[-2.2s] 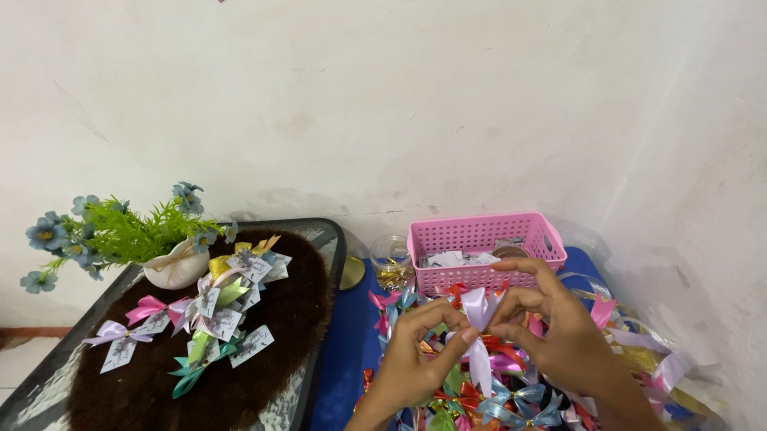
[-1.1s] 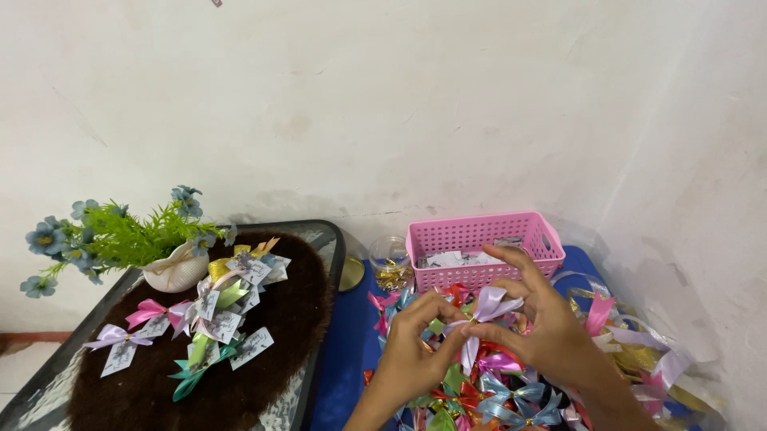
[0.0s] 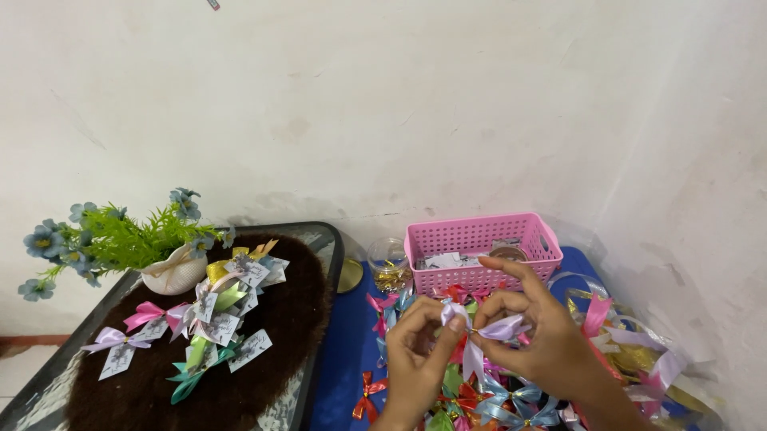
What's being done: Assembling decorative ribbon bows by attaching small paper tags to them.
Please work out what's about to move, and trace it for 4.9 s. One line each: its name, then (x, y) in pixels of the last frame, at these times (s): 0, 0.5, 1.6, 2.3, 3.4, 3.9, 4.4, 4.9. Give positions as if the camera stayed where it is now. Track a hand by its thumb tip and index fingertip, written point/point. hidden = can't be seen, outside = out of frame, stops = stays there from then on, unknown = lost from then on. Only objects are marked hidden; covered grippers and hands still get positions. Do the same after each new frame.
lavender ribbon bow with gold twist tie: (475, 330) (472, 321) (466, 309) (443, 301) (444, 308) (436, 306) (439, 310) (451, 303)
left hand: (462, 318)/(465, 321) (471, 322)/(468, 316) (462, 313)/(461, 312) (444, 303)/(440, 309) (454, 315)/(443, 321) (451, 310)/(440, 318) (451, 317)/(444, 325) (450, 308)/(449, 306)
right hand: (472, 344)/(478, 258) (477, 327)/(481, 271) (471, 314)/(484, 265) (492, 232)/(493, 225) (442, 284)/(443, 290) (439, 304)/(442, 300) (439, 305)/(444, 308) (463, 242)/(455, 238)

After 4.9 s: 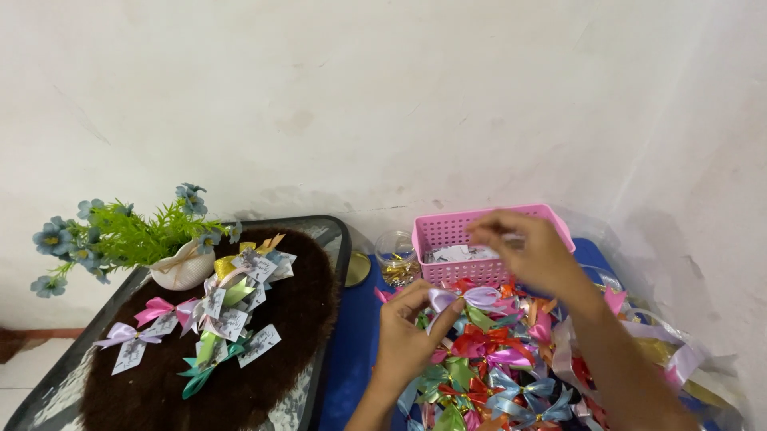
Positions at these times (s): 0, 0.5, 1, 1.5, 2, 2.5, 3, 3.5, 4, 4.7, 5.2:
lavender ribbon bow with gold twist tie: (463, 298) (443, 285) (442, 282) (424, 275) (402, 276) (407, 278) (400, 277) (412, 280) (430, 279) (445, 288) (462, 298)
small printed paper tag: hidden hidden (488, 236) (492, 281) (459, 297) (450, 305) (441, 298) (447, 297) (468, 303) (476, 296) (470, 307)
left hand: (462, 303)/(461, 301) (443, 288)/(438, 301) (441, 285)/(435, 300) (423, 279)/(426, 285) (404, 280)/(410, 284) (408, 284)/(413, 284) (401, 282)/(404, 277) (412, 286)/(412, 285) (426, 290)/(430, 287) (457, 308)/(451, 292) (466, 309)/(463, 300)
right hand: (475, 235)/(466, 231) (499, 252)/(497, 254) (495, 223)/(497, 225) (510, 270)/(497, 235) (480, 319)/(482, 305) (464, 313)/(455, 308) (453, 307)/(442, 300) (455, 302)/(454, 294) (464, 300)/(460, 302) (467, 302)/(459, 268) (479, 281)/(491, 274)

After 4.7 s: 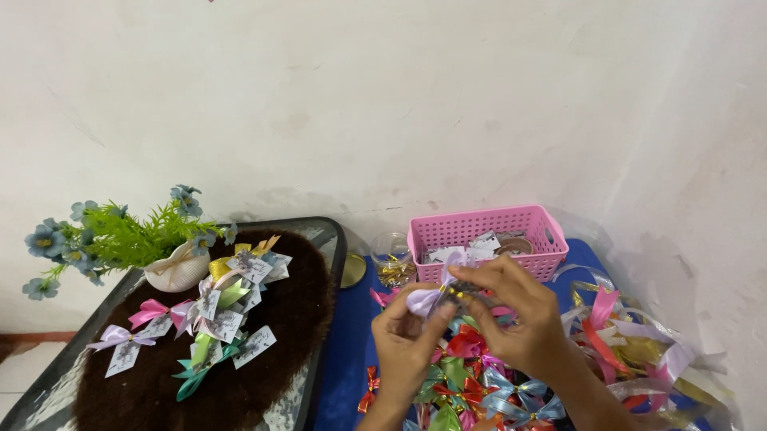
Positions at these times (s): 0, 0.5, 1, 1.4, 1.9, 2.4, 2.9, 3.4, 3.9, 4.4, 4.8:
lavender ribbon bow with gold twist tie: (441, 289) (458, 298) (443, 288) (440, 289) (464, 312) (454, 300) (454, 299) (441, 300) (445, 298) (455, 296) (455, 299)
small printed paper tag: (471, 296) (465, 307) (460, 317) (461, 320) (464, 322) (467, 324) (466, 328) (455, 329) (459, 319) (469, 318) (469, 319)
left hand: (453, 308)/(447, 292) (461, 309)/(459, 300) (442, 295)/(446, 294) (444, 296)/(447, 291) (466, 313)/(473, 307) (457, 300)/(457, 302) (460, 303)/(462, 300) (442, 299)/(446, 302) (448, 303)/(449, 305) (458, 306)/(450, 310) (459, 303)/(454, 294)
right hand: (463, 302)/(454, 269) (474, 282)/(487, 275) (468, 288)/(450, 269) (457, 307)/(458, 296) (472, 301)/(472, 298) (464, 300)/(464, 296) (464, 299)/(467, 297) (469, 301)/(465, 297) (470, 298)/(465, 291) (479, 297)/(477, 296) (479, 298)/(476, 295)

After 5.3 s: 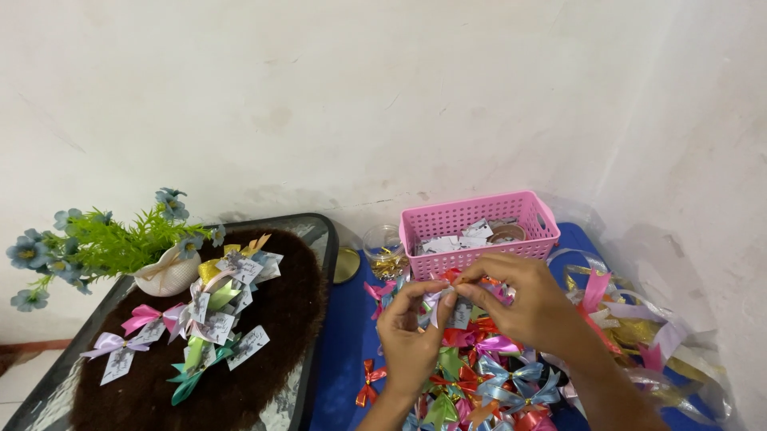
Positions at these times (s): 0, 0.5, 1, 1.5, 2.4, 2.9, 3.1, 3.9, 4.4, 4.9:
lavender ribbon bow with gold twist tie: (446, 293) (443, 293) (442, 293) (441, 285) (445, 287) (453, 290) (453, 292) (447, 292) (455, 296) (408, 273)
small printed paper tag: (460, 311) (456, 310) (455, 305) (448, 311) (452, 311) (459, 312) (455, 310) (453, 320) (459, 318) (424, 295)
left hand: (452, 298)/(446, 288) (449, 298)/(441, 296) (450, 297)/(443, 294) (438, 289)/(431, 274) (449, 292)/(423, 265) (437, 288)/(440, 281) (439, 291)/(439, 282) (451, 301)/(433, 268) (463, 304)/(442, 269) (413, 276)/(401, 260)
right hand: (456, 291)/(455, 292) (453, 290)/(454, 285) (456, 290)/(455, 290) (468, 302)/(462, 239) (453, 290)/(451, 233) (459, 295)/(452, 234) (452, 298)/(447, 233) (466, 287)/(464, 230) (466, 277)/(471, 221) (441, 307)/(448, 222)

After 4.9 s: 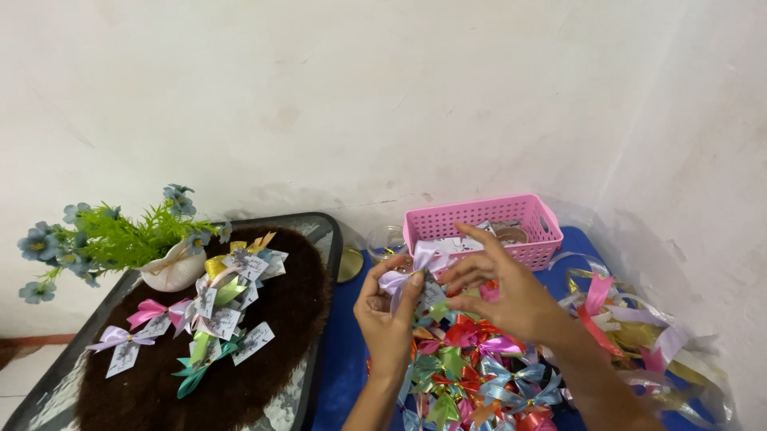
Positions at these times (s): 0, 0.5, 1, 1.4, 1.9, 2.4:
lavender ribbon bow with gold twist tie: (415, 272) (399, 262) (256, 319) stops
small printed paper tag: (430, 295) (419, 283) (266, 329) stops
left hand: (419, 276)/(408, 260) (341, 267)/(378, 250) (359, 272)/(364, 267) (351, 270)/(358, 266) (370, 268)/(381, 271) (406, 284)/(421, 290)
right hand: (447, 306)/(454, 224) (440, 291)/(445, 238) (287, 325)/(277, 286) (361, 286)/(348, 261) (486, 287)/(464, 273) (480, 285)/(469, 288)

